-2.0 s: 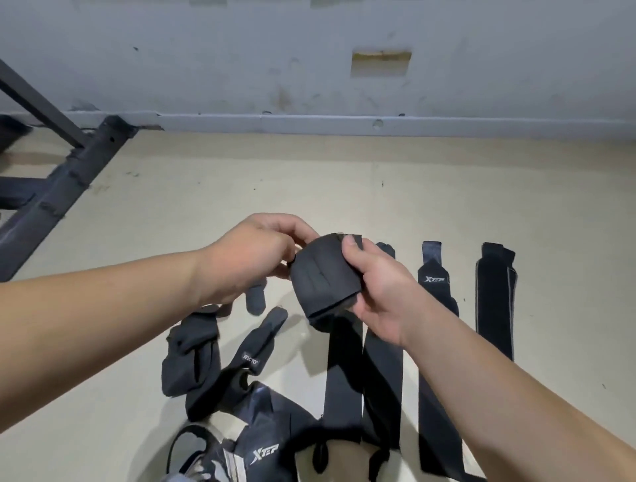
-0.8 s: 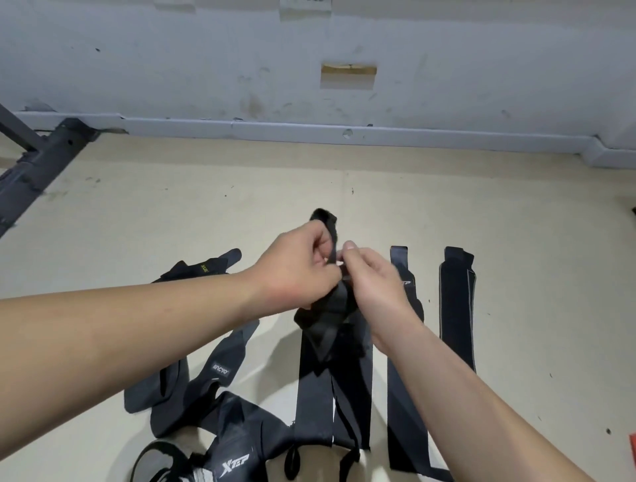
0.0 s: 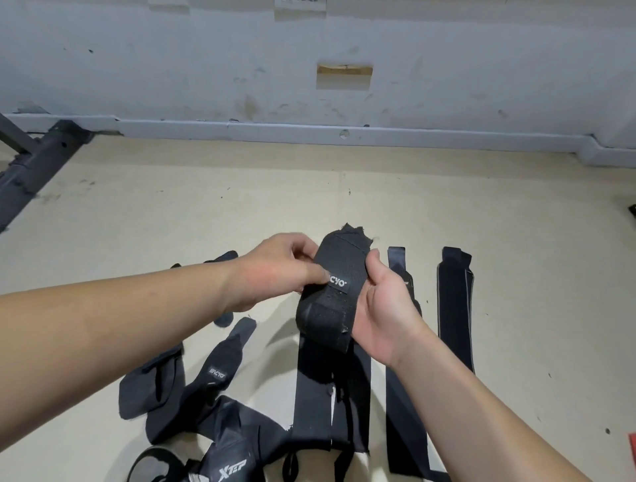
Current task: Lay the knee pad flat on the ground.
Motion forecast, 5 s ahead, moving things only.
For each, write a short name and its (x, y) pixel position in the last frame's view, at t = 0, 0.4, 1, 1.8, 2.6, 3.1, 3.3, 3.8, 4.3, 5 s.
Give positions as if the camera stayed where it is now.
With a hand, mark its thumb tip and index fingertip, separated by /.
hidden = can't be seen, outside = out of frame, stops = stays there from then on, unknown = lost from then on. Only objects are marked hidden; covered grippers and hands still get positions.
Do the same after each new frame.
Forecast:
black INCYO wrap: (333, 290) (349, 330) (329, 378) (395, 349) (353, 351) (354, 347) (351, 348) (345, 353) (330, 313) (323, 316)
black wrap with white and yellow label: (313, 388) (313, 388) (313, 388) (313, 388) (313, 388) (313, 388) (313, 388) (313, 388) (322, 303) (316, 306)
left hand: (323, 277)/(322, 265) (341, 286)/(361, 280) (290, 336)/(313, 312) (385, 349)/(404, 317) (354, 309)/(360, 298) (345, 304)/(356, 286) (341, 312)/(351, 279) (310, 316)/(320, 304) (306, 274)/(299, 270) (309, 267)/(311, 257)
right hand: (373, 250)/(320, 259) (381, 283)/(333, 298) (328, 336)/(312, 338) (406, 324)/(385, 318) (356, 335)/(347, 328) (359, 342)/(343, 337) (352, 349)/(340, 338) (350, 311)/(341, 321) (331, 285)/(327, 289) (328, 293)/(322, 294)

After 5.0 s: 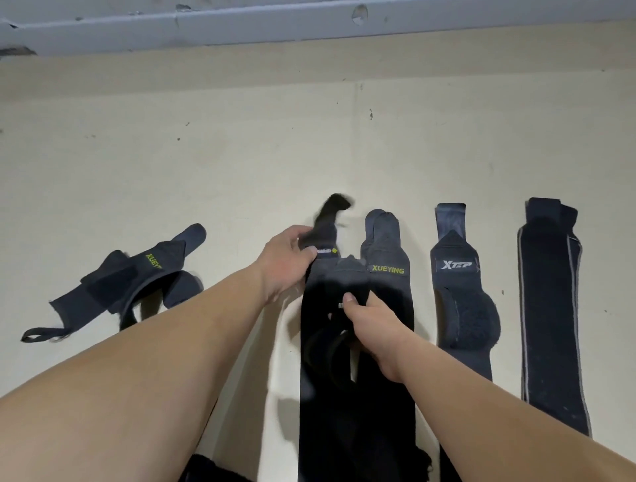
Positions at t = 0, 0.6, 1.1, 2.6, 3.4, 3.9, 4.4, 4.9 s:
black INCYO wrap: (336, 333) (335, 304) (299, 303) outside outside stops
black INCYO wrap: outside outside outside outside (120, 480) outside hidden hidden
black wrap with white and yellow label: (320, 353) (298, 388) (298, 388) hidden hidden hidden hidden hidden
left hand: (310, 249)/(314, 231) (330, 255)/(347, 305) (328, 301)/(335, 304) (317, 461)/(307, 436) (151, 464)/(147, 429) (133, 449)/(136, 446) outside/(181, 428) outside
right hand: (343, 293)/(333, 293) (348, 251)/(334, 245) (337, 254)/(328, 227) (318, 429)/(312, 406) (270, 401)/(267, 407) (275, 427)/(271, 433) (220, 394)/(184, 387) (229, 471)/(233, 428)

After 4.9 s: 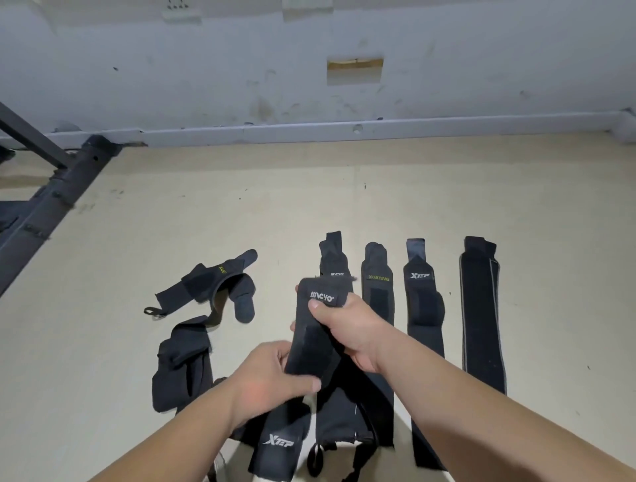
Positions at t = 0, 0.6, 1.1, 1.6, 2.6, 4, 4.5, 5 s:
black INCYO wrap: (316, 338) (294, 336) (251, 351) (269, 355) (249, 348) (247, 368) stops
black XTEP wrap: (281, 437) (281, 437) (287, 426) (320, 415) (338, 393) (442, 322) (432, 330) (424, 341)
left hand: (315, 388)/(307, 381) (274, 346)/(275, 362) (237, 344)/(243, 358) (263, 329)/(260, 332) (240, 324)/(234, 340) (448, 343)/(440, 355) (452, 365)/(448, 367) (418, 367)/(414, 366)
right hand: (305, 300)/(301, 301) (301, 304)/(298, 318) (251, 399)/(261, 402) (285, 368)/(284, 391) (307, 338)/(321, 367) (463, 273)/(453, 246) (435, 278)/(431, 268) (430, 278)/(429, 271)

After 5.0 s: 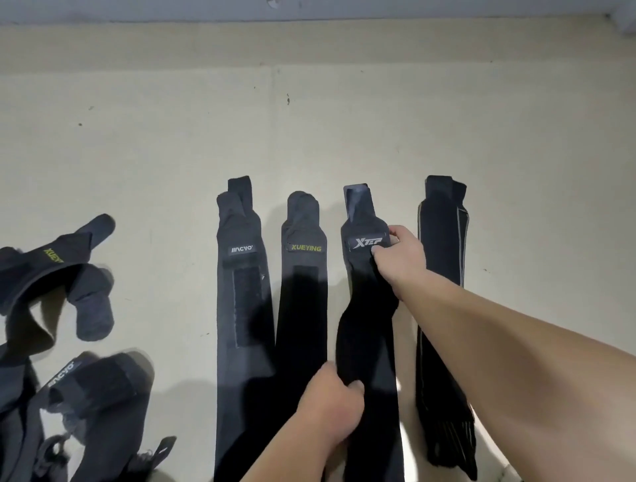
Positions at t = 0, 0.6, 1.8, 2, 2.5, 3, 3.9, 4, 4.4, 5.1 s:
black INCYO wrap: (107, 412) (107, 412) (207, 377) (222, 352) (244, 360) (199, 373) (235, 403) (226, 400) (231, 385) (244, 381)
black XTEP wrap: (369, 333) (371, 348) (371, 313) stops
black XUEYING wraps: (303, 318) (303, 318) (303, 318) (303, 318) (303, 318) (303, 318) (303, 318) (297, 342) (294, 335) (302, 317)
left hand: (358, 383)/(353, 376) (332, 409)/(330, 404) (152, 421)/(164, 405) (115, 365)/(143, 403) (145, 356)/(154, 316) (126, 394)/(137, 330) (208, 417)/(195, 407) (188, 405)/(177, 405) (190, 382)/(202, 368) (212, 370)/(220, 367)
right hand: (378, 245)/(377, 234) (348, 296)/(372, 272) (146, 374)/(160, 378) (179, 383)/(160, 353) (213, 435)/(192, 410) (131, 422)/(130, 406) (338, 360)/(348, 375) (318, 352)/(328, 353) (300, 343)/(323, 336) (336, 321)/(346, 298)

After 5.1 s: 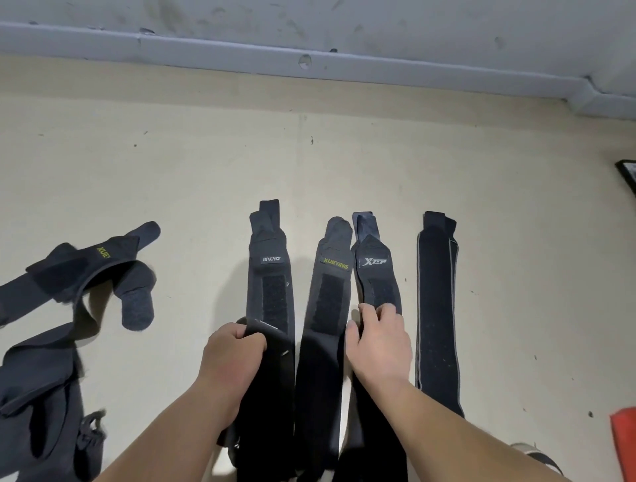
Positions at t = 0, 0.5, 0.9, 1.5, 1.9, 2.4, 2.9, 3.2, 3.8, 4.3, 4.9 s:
black INCYO wrap: (270, 303) (270, 303) (270, 303) (270, 303) (257, 322) (242, 332) (211, 323) (239, 342) (259, 322) (239, 337) (210, 322)
black INCYO wrap: (268, 373) (309, 383) (338, 379) (186, 384) (158, 360) (170, 377) (169, 377) (191, 375) (200, 331) (202, 365) (193, 341)
black XTEP wrap: (379, 323) (385, 338) (381, 320) stops
left hand: (258, 349)/(265, 347) (295, 348)/(305, 342) (312, 351)/(322, 343) (180, 364)/(183, 361) (172, 355)/(184, 298) (204, 321)/(207, 330) (197, 292)/(223, 287) (238, 290)/(248, 285) (212, 273)/(244, 269) (241, 270)/(271, 273) (243, 343)/(247, 343)
right hand: (353, 321)/(360, 305) (389, 375)/(385, 308) (421, 384)/(449, 361) (269, 342)/(273, 311) (267, 324)/(284, 301) (268, 342)/(247, 296) (235, 312)/(219, 305) (246, 358)/(241, 356) (295, 270)/(276, 269) (267, 256)/(252, 260) (235, 255)/(230, 265)

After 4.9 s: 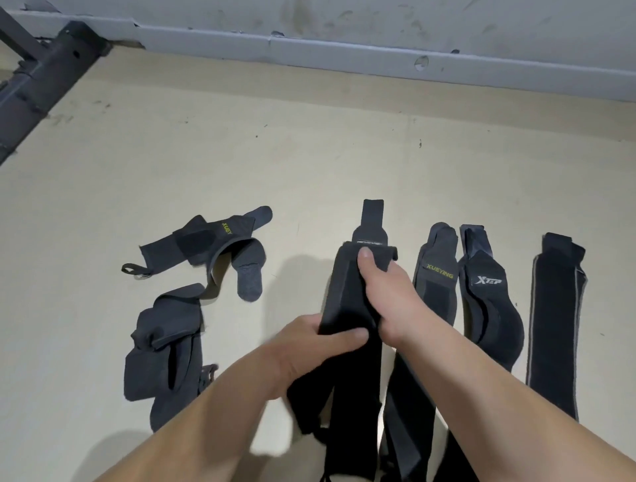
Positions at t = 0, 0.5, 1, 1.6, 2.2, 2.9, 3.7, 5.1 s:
black INCYO wrap: (350, 308) (319, 283) (315, 296) (301, 308) (301, 308) (301, 308) (301, 308) hidden
black INCYO wrap: (333, 323) (312, 287) (311, 300) (298, 312) (298, 312) (298, 312) hidden hidden
black KEERSI wraps: (166, 350) (166, 350) (166, 350) (172, 359) (173, 366) hidden hidden hidden
left hand: (369, 335)/(362, 335) (314, 355)/(310, 349) (292, 407)/(286, 422) (206, 359)/(196, 345) (183, 334)/(179, 322) (101, 267)/(99, 321) (410, 399)/(354, 478) unknown
right hand: (359, 249)/(349, 257) (323, 202)/(356, 201) (303, 313)/(300, 313) (280, 335)/(283, 333) (274, 351)/(263, 360) outside/(52, 398) outside unknown

